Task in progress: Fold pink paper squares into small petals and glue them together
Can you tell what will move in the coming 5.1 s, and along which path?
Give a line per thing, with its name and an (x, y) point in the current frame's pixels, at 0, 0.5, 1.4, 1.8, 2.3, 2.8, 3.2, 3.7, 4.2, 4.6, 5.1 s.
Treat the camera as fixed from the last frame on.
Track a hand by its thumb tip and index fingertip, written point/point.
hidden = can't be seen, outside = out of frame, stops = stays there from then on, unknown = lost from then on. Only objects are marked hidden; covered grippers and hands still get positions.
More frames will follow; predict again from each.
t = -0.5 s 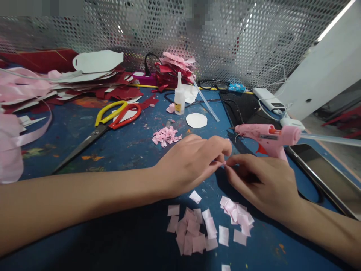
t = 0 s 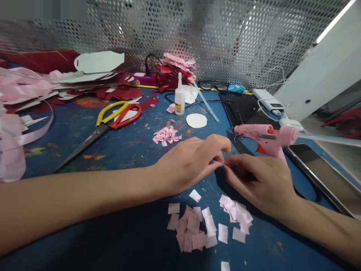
small folded pink petal: (223, 163) (224, 162) (224, 159) (225, 157) (226, 156) hidden hidden hidden hidden (212, 172) (217, 189)
left hand: (220, 163)/(226, 154) (217, 163)/(223, 164) (226, 160)/(211, 134) (226, 158)/(213, 137) (221, 162)/(224, 147) (228, 167)/(235, 164) (223, 139)/(219, 144) (219, 141)/(200, 161) (224, 140)/(216, 149) (217, 137)/(216, 147) (213, 138)/(222, 142)
right hand: (226, 165)/(226, 166) (226, 166)/(228, 165) (227, 164)/(224, 161) (222, 159)/(220, 161) (225, 156)/(228, 164) (224, 163)/(224, 170) (224, 177)/(232, 190) (219, 223)/(238, 223) (220, 226)/(237, 225) (219, 221)/(237, 223) (226, 173)/(226, 173)

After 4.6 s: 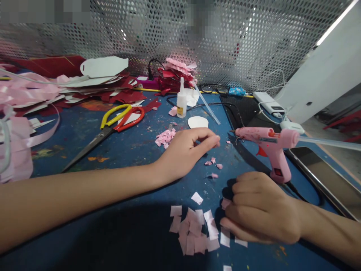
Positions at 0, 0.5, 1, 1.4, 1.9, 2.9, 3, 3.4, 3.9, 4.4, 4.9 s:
small folded pink petal: (214, 175) (220, 192) stops
pink paper square: hidden hidden hidden hidden hidden (226, 174) (226, 173) (233, 172) (230, 168) (229, 170) (227, 159)
left hand: (219, 140)/(218, 151) (215, 141)/(224, 145) (226, 159)/(224, 147) (224, 161)/(224, 155) (217, 144)/(222, 144) (225, 157)/(229, 156) (225, 157)/(231, 157) (221, 148)/(231, 145) (235, 161)/(225, 165) (230, 172)/(225, 170) (226, 154)/(227, 157)
right hand: (222, 224)/(240, 227) (228, 176)/(228, 176) (227, 175)/(239, 184) (223, 262)/(197, 207) (219, 244)/(195, 208) (235, 174)/(230, 177) (233, 175)/(229, 178) (236, 171)/(231, 169) (232, 171)/(233, 166) (232, 169)/(235, 165) (232, 165)/(237, 159)

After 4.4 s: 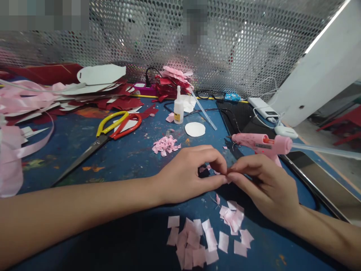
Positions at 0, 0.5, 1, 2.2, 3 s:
pink paper square: (227, 178) (225, 166) (225, 171) (229, 176) (222, 176)
left hand: (228, 180)/(223, 178) (224, 162)/(225, 164) (223, 167)/(223, 170) (227, 178)/(226, 180) (220, 180)/(224, 164)
right hand: (230, 176)/(233, 173) (230, 172)/(234, 166) (228, 177)/(230, 170) (228, 176)/(228, 177) (226, 178)/(225, 176)

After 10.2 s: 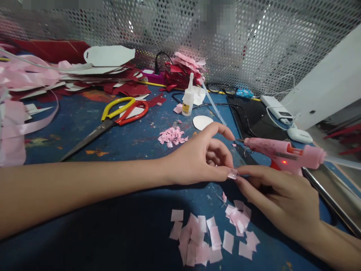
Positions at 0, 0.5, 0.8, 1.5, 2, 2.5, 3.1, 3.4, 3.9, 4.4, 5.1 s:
pink paper square: (232, 174) (238, 172) (240, 170) (237, 175) (235, 177) (236, 178) (237, 180) (237, 181) (235, 172) (235, 174) (235, 175)
left hand: (237, 177)/(232, 144) (232, 173)/(236, 145) (236, 175)/(236, 148) (233, 176)/(242, 156) (230, 176)/(243, 161) (229, 176)/(244, 161) (232, 181)/(247, 164) (231, 183)/(248, 165) (228, 173)/(240, 155) (228, 173)/(240, 155) (228, 173)/(242, 158)
right hand: (239, 177)/(234, 177) (242, 176)/(240, 179) (244, 173)/(243, 177) (240, 178)/(239, 183) (239, 180)/(241, 186) (238, 182)/(241, 188) (237, 184)/(240, 189) (237, 184)/(240, 188) (235, 180)/(235, 178) (240, 177)/(240, 180) (239, 178)/(238, 183)

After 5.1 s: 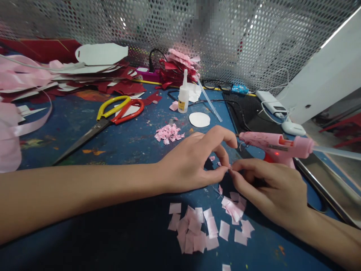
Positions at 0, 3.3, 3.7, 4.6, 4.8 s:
left hand: (223, 166)/(235, 151) (174, 126)/(171, 125) (174, 126)/(177, 127) (170, 121)/(175, 119) (165, 115)/(173, 110)

